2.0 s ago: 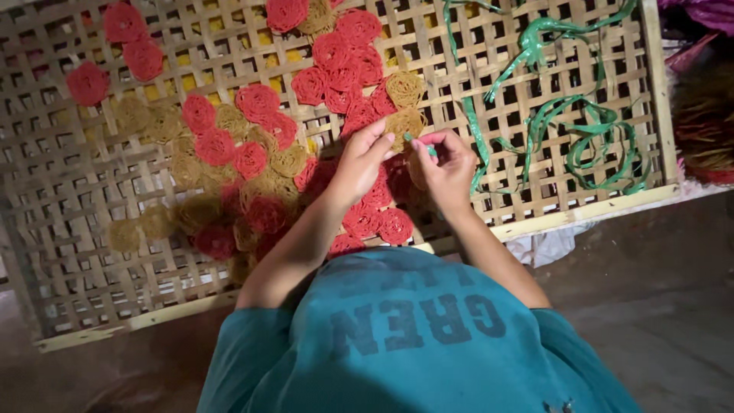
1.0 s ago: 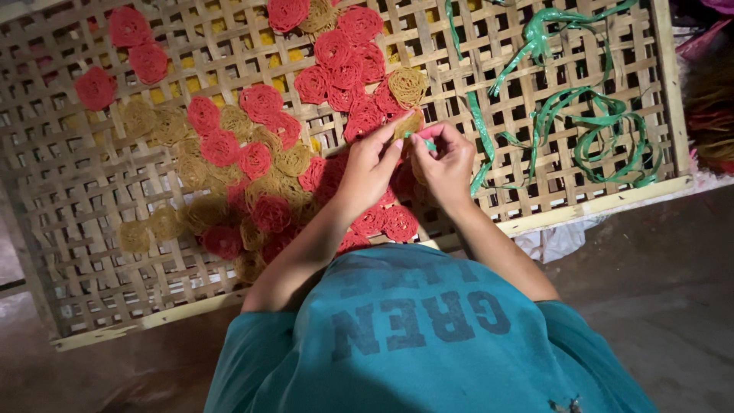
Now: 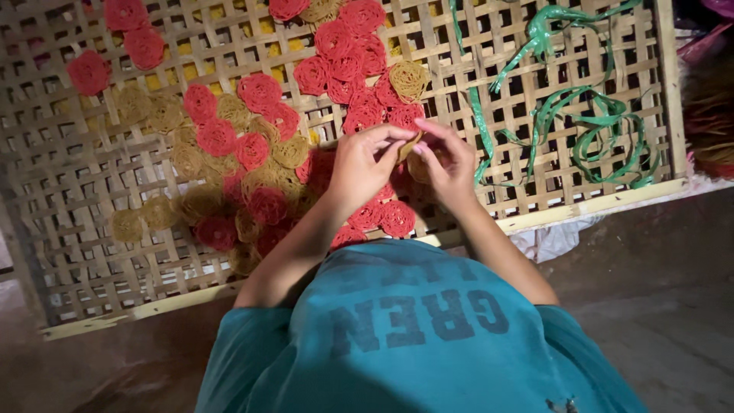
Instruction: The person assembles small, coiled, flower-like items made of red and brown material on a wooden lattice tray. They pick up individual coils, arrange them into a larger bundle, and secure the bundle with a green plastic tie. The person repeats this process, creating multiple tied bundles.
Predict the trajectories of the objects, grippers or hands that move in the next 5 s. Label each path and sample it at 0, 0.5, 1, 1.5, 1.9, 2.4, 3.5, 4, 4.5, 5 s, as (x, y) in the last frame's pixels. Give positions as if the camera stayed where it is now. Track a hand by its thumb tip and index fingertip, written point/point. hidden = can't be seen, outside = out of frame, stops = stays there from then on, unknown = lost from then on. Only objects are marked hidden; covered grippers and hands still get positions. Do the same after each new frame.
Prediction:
green plastic tie with threaded coils: (421, 168) (418, 173) (402, 172) (397, 171) (398, 177) (399, 176) (392, 181) (382, 180) (386, 174) (385, 169)
brown coil: (263, 131) (263, 131) (263, 131) (258, 112) (322, 127) (371, 140) (396, 159) hidden hidden hidden
red coil: (281, 120) (281, 120) (281, 120) (281, 120) (281, 120) (281, 120) (281, 120) (281, 120) (262, 104) (361, 137)
left hand: (401, 145)/(412, 135) (398, 140)/(401, 134) (385, 143)/(386, 128) (263, 136)/(228, 107) (286, 129)/(291, 140) (348, 139)/(350, 137) (370, 164)/(368, 158) (376, 164)/(372, 151) (269, 118)/(251, 93) (339, 141)/(338, 127)
right hand: (417, 147)/(425, 120) (421, 154)/(424, 140) (412, 152)/(409, 149) (415, 150)/(413, 151) (397, 159)/(396, 153) (382, 156)/(385, 150) (402, 170)/(388, 143) (406, 176)/(396, 161) (393, 155)/(387, 151) (380, 150)/(384, 148)

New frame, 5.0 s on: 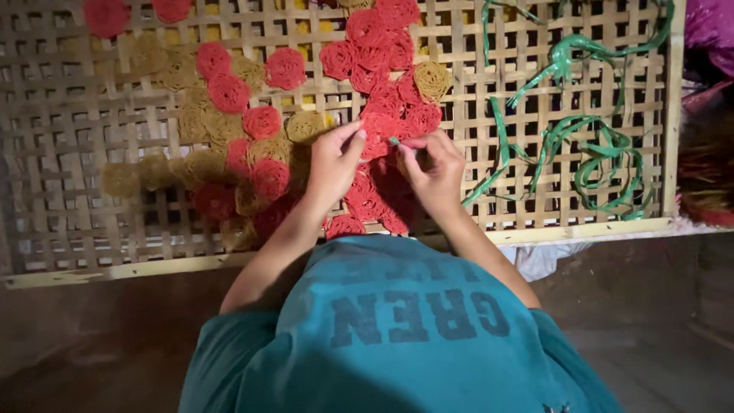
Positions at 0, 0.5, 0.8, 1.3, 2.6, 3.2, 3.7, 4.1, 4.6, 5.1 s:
green plastic tie with threaded coils: (406, 168) (409, 171) (405, 176) (417, 162) (415, 156) (402, 160) (408, 147) (403, 143) (407, 157) (407, 164)
red coil: (377, 135) (391, 147) (393, 160) hidden hidden hidden hidden hidden hidden hidden
red coil: hidden hidden hidden hidden (400, 127) (401, 149) hidden hidden hidden hidden
red coil: outside outside outside outside outside outside outside (324, 6) (383, 118) (394, 129)
left hand: (361, 135)/(361, 121) (375, 153)/(387, 134) (389, 154)/(391, 147) (411, 129)/(417, 124) (387, 136)/(397, 115) (398, 127)/(402, 121) (319, 5)/outside (315, 13)/(312, 5) (368, 127)/(375, 120) (375, 147)/(378, 127)
right hand: (404, 148)/(408, 147) (400, 151)/(406, 149) (406, 162)/(408, 144) (423, 149)/(420, 145) (407, 136)/(413, 134) (424, 149)/(421, 133) (419, 138)/(407, 133) (417, 129)/(416, 128) (403, 134)/(405, 132) (400, 136)/(406, 134)

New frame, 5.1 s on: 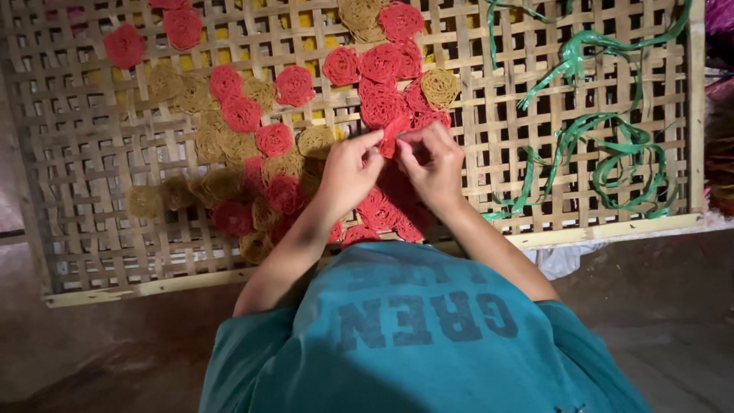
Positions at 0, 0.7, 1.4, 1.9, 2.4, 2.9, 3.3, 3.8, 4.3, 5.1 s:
green plastic tie with threaded coils: (408, 168) (405, 173) (389, 174) (386, 175) (383, 175) (383, 175) (384, 175) (386, 174) (385, 167) (411, 191)
red coil: (241, 114) (241, 114) (311, 123) (359, 140) (359, 137) (362, 140) (362, 140) (363, 140) (365, 141) hidden
left hand: (378, 152)/(380, 132) (398, 151)/(401, 145) (297, 125)/(304, 108) (347, 143)/(355, 127) (353, 144)/(358, 123) (352, 148)/(359, 126) (351, 147)/(356, 125) (351, 146)/(357, 123) (353, 157)/(364, 125) (400, 163)/(404, 155)
right hand: (401, 141)/(406, 138) (413, 160)/(411, 150) (391, 156)/(392, 155) (374, 155)/(376, 151) (374, 157)/(376, 149) (374, 152)/(379, 148) (376, 154)/(379, 151) (376, 156)/(379, 152) (377, 150)/(383, 148) (426, 180)/(422, 164)

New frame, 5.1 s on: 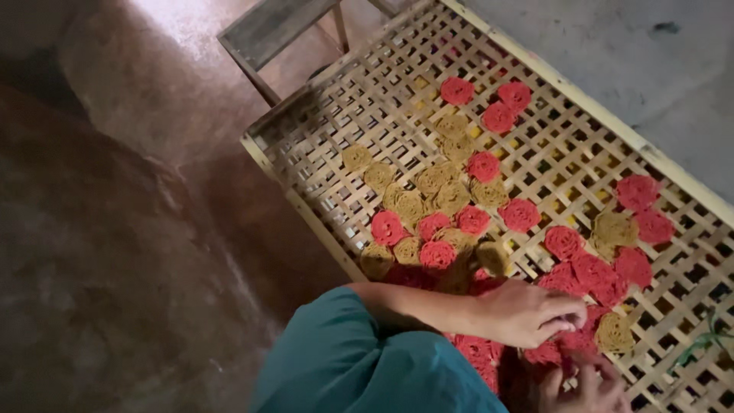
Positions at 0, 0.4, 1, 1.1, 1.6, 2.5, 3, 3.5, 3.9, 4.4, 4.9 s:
green plastic tie with threaded coils: (548, 358) (545, 356) (533, 329) (536, 323) (559, 339) outside (627, 411) (605, 395) (594, 400) (596, 404) outside
brown coil: (357, 157) (357, 157) (357, 157) (357, 157) (357, 157) (357, 157) (357, 157) (357, 157) (357, 157) (357, 157) (379, 170)
left hand: (565, 330)/(573, 328) (548, 347)/(574, 342) (530, 291)/(535, 294) (533, 285)/(538, 289) (541, 274)/(544, 288) (567, 338)/(560, 357) (548, 336)/(550, 354) (510, 343)/(514, 345) (503, 344)/(500, 338) (494, 340)/(488, 345) (400, 176)/(382, 156)
right hand: (564, 363)/(575, 348) (566, 347)/(561, 346) (571, 369)/(599, 358) (548, 370)/(575, 359) outside (588, 382)/(602, 362) (570, 375)/(606, 357) (514, 355)/(521, 353) (511, 357)/(517, 355) (506, 355)/(510, 345) (569, 371)/(571, 369)

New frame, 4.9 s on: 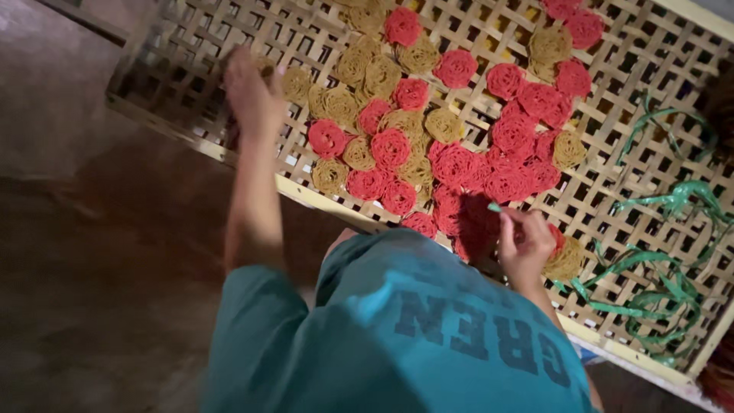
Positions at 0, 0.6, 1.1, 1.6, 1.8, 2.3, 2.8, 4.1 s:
green plastic tie with threaded coils: (557, 251) (570, 234) (563, 213) (595, 220) (582, 232) (587, 235) (606, 234) (581, 239)
brown coil: (259, 71) hidden hidden (369, 117) stops
left hand: (286, 70)/(254, 51) (424, 125)/(409, 91) (609, 261)/(614, 255) (548, 130)/(552, 152) (522, 170)/(533, 186) (478, 171)/(491, 178) (480, 208)/(487, 211) (504, 199)/(515, 200)
right hand: (504, 214)/(505, 212) (477, 228)/(478, 226) (499, 248)/(499, 244) (672, 300)/(671, 298) (691, 276)/(692, 276) (718, 277)/(723, 278) outside (716, 278)/(713, 282)

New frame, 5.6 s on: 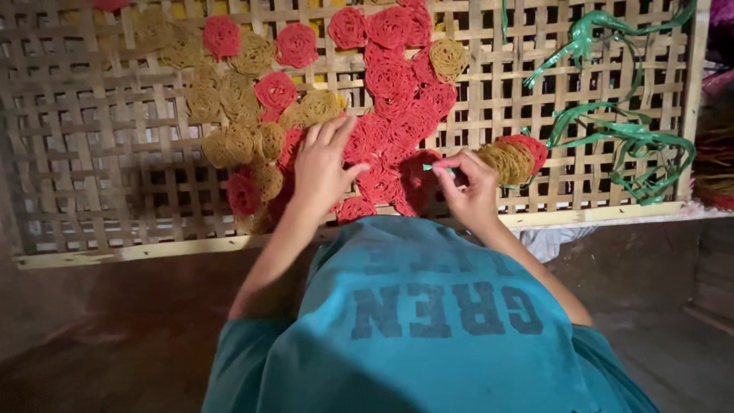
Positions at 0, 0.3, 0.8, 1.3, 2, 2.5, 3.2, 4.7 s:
green plastic tie with threaded coils: (512, 159) (515, 161) (515, 156) (515, 153) (514, 148) (527, 155) (523, 157) (515, 149)
red coil: (353, 143) (372, 137) (404, 152) (415, 155) (457, 163) hidden hidden hidden
red coil: hidden hidden hidden hidden hidden (397, 75) (396, 102) (422, 142)
left hand: (365, 166)/(358, 130) (364, 142)/(372, 132) (400, 154)/(405, 143) (402, 164)/(411, 142) (426, 156)/(426, 150) (401, 87)/(401, 61) (392, 111)/(381, 87) (409, 153)/(415, 138)
right hand: (436, 169)/(438, 167) (430, 162)/(432, 158) (426, 159)/(431, 155) (423, 159)/(430, 154) (477, 172)/(474, 155) (466, 149)/(465, 151) (442, 138)/(446, 138) (433, 145)/(438, 143)

